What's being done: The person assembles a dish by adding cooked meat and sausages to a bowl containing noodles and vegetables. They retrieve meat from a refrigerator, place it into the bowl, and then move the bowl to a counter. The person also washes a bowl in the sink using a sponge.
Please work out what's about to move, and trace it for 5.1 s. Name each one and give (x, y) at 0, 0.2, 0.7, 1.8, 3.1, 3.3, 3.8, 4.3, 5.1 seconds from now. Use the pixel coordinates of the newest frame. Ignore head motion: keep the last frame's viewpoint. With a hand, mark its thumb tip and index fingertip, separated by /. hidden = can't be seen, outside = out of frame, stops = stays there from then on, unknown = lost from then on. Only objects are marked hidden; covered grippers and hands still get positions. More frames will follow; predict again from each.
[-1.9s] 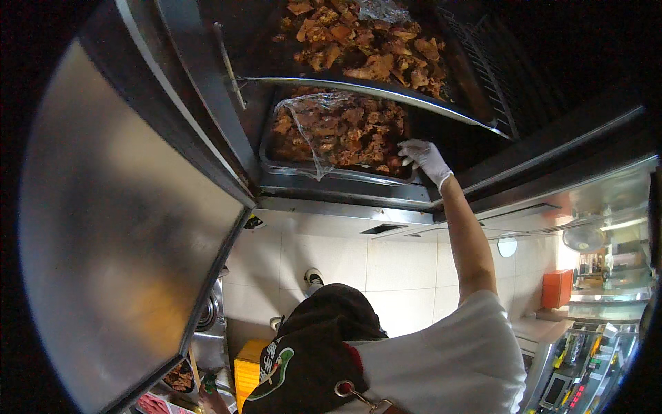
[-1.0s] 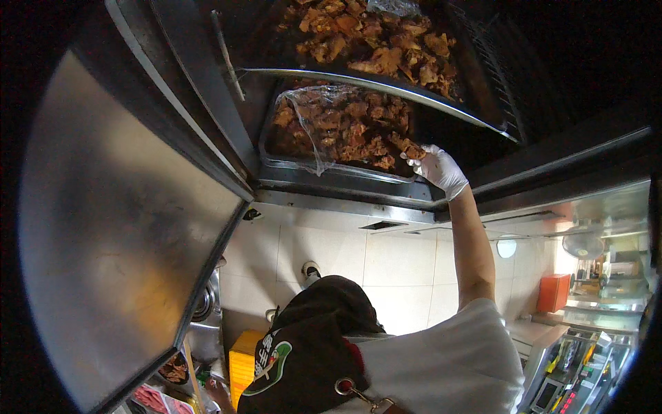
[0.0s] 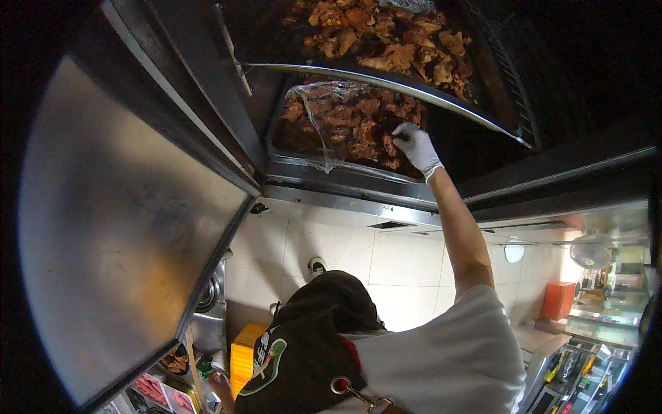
black bowl of noodles and meat: (176, 359) (176, 359) (176, 359) (176, 359) (176, 359) (176, 359) (176, 359) (184, 365) (184, 389)
chunk of cooked meat: (391, 142) (389, 134) (315, 208) (160, 374) (163, 376) (161, 378) hidden hidden hidden
left hand: (221, 375)/(214, 371) (222, 376)/(216, 373) (222, 378)/(216, 374) (176, 393)/(170, 387) (175, 394)/(167, 390) (173, 392)/(164, 388) (181, 408)/(174, 406) (188, 395)/(187, 393) outside/(181, 413)
right hand: (394, 141)/(395, 134) (394, 127)/(391, 124) (308, 233)/(297, 221) (158, 373)/(156, 368) (166, 377)/(160, 373) (162, 378)/(159, 374) (166, 385)/(155, 381) (166, 367)/(160, 361) (167, 394)/(166, 391)

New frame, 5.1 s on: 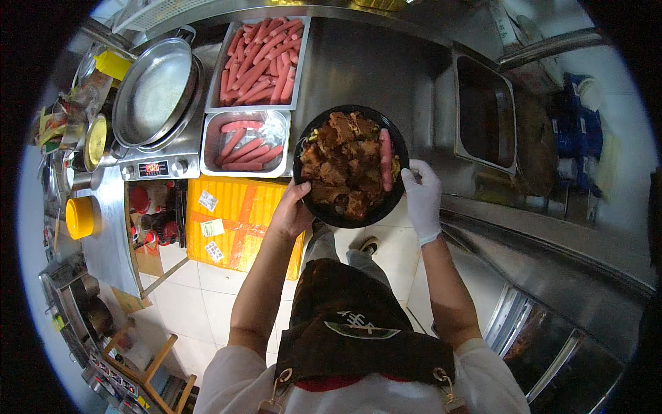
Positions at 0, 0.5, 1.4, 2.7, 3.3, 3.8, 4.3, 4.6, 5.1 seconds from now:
black bowl of noodles and meat: (351, 166) (340, 182) (357, 176) (348, 169) (350, 154) (342, 149) (341, 150) (344, 146) (340, 130)
small piece of cooked meat: hidden hidden hidden hidden hidden hidden (356, 160) (371, 167) (537, 328)
left hand: (307, 185)/(318, 166) (280, 262)/(302, 211) (294, 313)/(301, 242) (272, 284)/(293, 218) (305, 189)/(318, 168) (323, 144)/(321, 136) (318, 162)/(309, 147) (333, 174)/(329, 147) (418, 189)/(424, 171)
right hand: (404, 171)/(405, 167) (422, 249)/(436, 214) (387, 306)/(382, 279) (398, 228)/(412, 192) (402, 167)/(407, 161) (384, 152)/(387, 150) (356, 163)/(365, 156) (367, 174)/(374, 165) (542, 330)/(540, 327)

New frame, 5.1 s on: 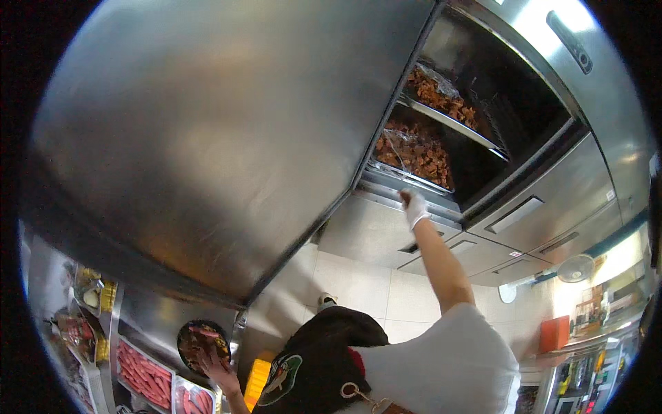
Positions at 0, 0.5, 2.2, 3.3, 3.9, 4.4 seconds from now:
black bowl of noodles and meat: (204, 347) (204, 347) (235, 367) outside outside outside
steel refrigerator door: (222, 145) (294, 159) hidden (583, 240) stops
left hand: (223, 357)/(212, 348) (219, 349)/(206, 333) (251, 402)/(252, 397) outside (559, 409)/(555, 410) outside
right hand: (410, 188)/(405, 192) (362, 271)/(360, 272) (205, 370)/(202, 371) outside outside outside

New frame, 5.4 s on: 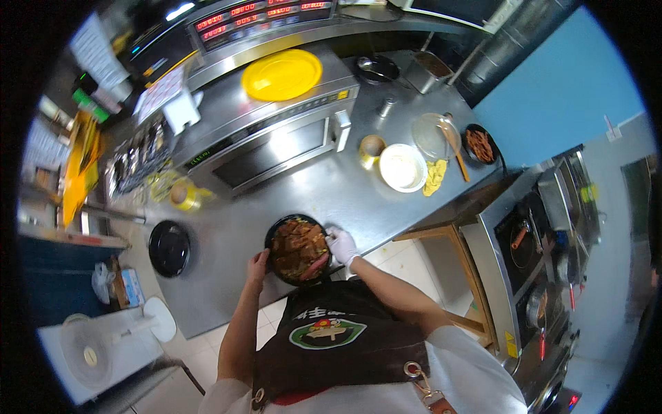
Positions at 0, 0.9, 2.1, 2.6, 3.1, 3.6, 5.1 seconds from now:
black bowl of noodles and meat: (299, 249) (311, 231) (311, 231) (311, 231) (311, 231) (311, 231) (298, 242)
yellow cloth: (434, 176) (379, 208) (440, 183) (438, 189) (446, 190) (446, 188) (439, 193)
left hand: (268, 249)/(271, 252) (228, 254)/(232, 255) (263, 246)/(255, 244) unknown
right hand: (328, 237)/(328, 232) (378, 222)/(377, 207) (440, 192)/(439, 178) (450, 186)/(452, 183) (463, 187)/(467, 179) (461, 175)/(465, 166) (328, 224)/(331, 223)

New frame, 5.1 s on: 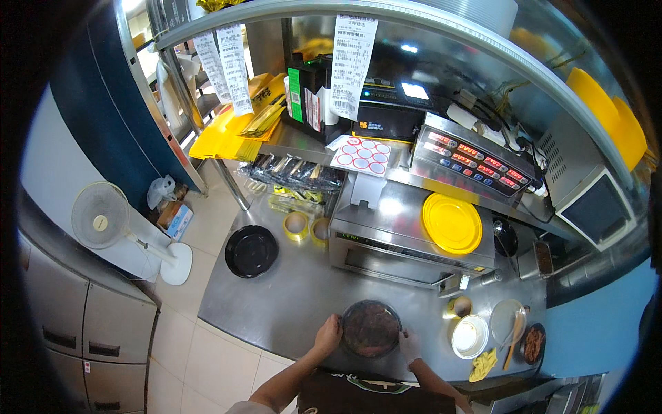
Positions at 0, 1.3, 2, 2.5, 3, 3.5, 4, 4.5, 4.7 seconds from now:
black bowl of noodles and meat: (371, 330) (371, 336) (380, 331) (448, 361) (451, 345) hidden hidden hidden hidden
clear plastic lid: (371, 328) (371, 333) (382, 329) (451, 359) (453, 344) hidden hidden hidden hidden
steel microwave door: (395, 267) (395, 267) (395, 267) (417, 258) (366, 314) (325, 322) (346, 316) (405, 266) (422, 265)
left hand: (340, 326)/(339, 320) (348, 315)/(347, 313) (357, 308)/(356, 312) (464, 286)/(460, 278) (364, 387)/(369, 372) (306, 385)/(309, 374) (340, 391)/(351, 377) (457, 294)/(453, 283) (438, 261)/(440, 265)
right hand: (401, 333)/(403, 333) (396, 345)/(399, 343) (398, 342)/(393, 337) (459, 377)/(453, 369) (469, 357)/(461, 351) (419, 240)/(414, 237) (420, 256)/(414, 263) (493, 285)/(504, 269) (489, 283)/(499, 267)

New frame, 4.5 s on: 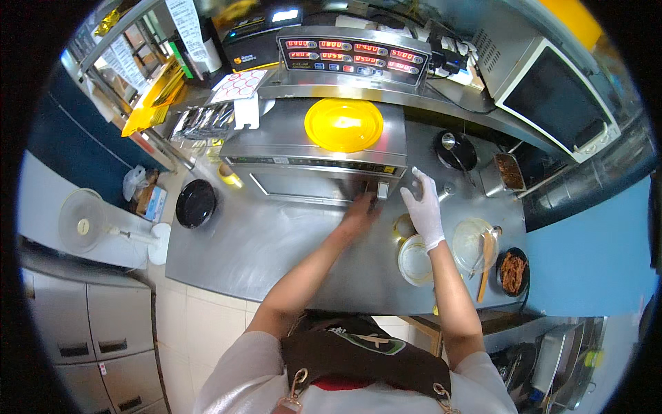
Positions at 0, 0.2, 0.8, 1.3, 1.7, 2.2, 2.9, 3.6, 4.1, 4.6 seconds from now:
yellow cloth: (435, 308) (435, 308) (435, 308) (435, 308) (451, 273) (334, 276) (394, 301) (435, 319) stops
left hand: (375, 210)/(370, 198) (328, 172)/(337, 177) (325, 182)/(329, 190) (286, 272)/(289, 271) (282, 261)/(285, 258) (310, 267)/(318, 266) (389, 307)/(402, 304) (410, 317)/(422, 305) (400, 339)/(406, 328) (375, 335)/(377, 327)
right hand: (405, 192)/(417, 172) (397, 189)/(410, 170) (391, 175)/(404, 170) (393, 166)/(415, 148) (446, 261)/(454, 256) (339, 290)/(346, 279) (388, 398)/(384, 398) outside outside outside

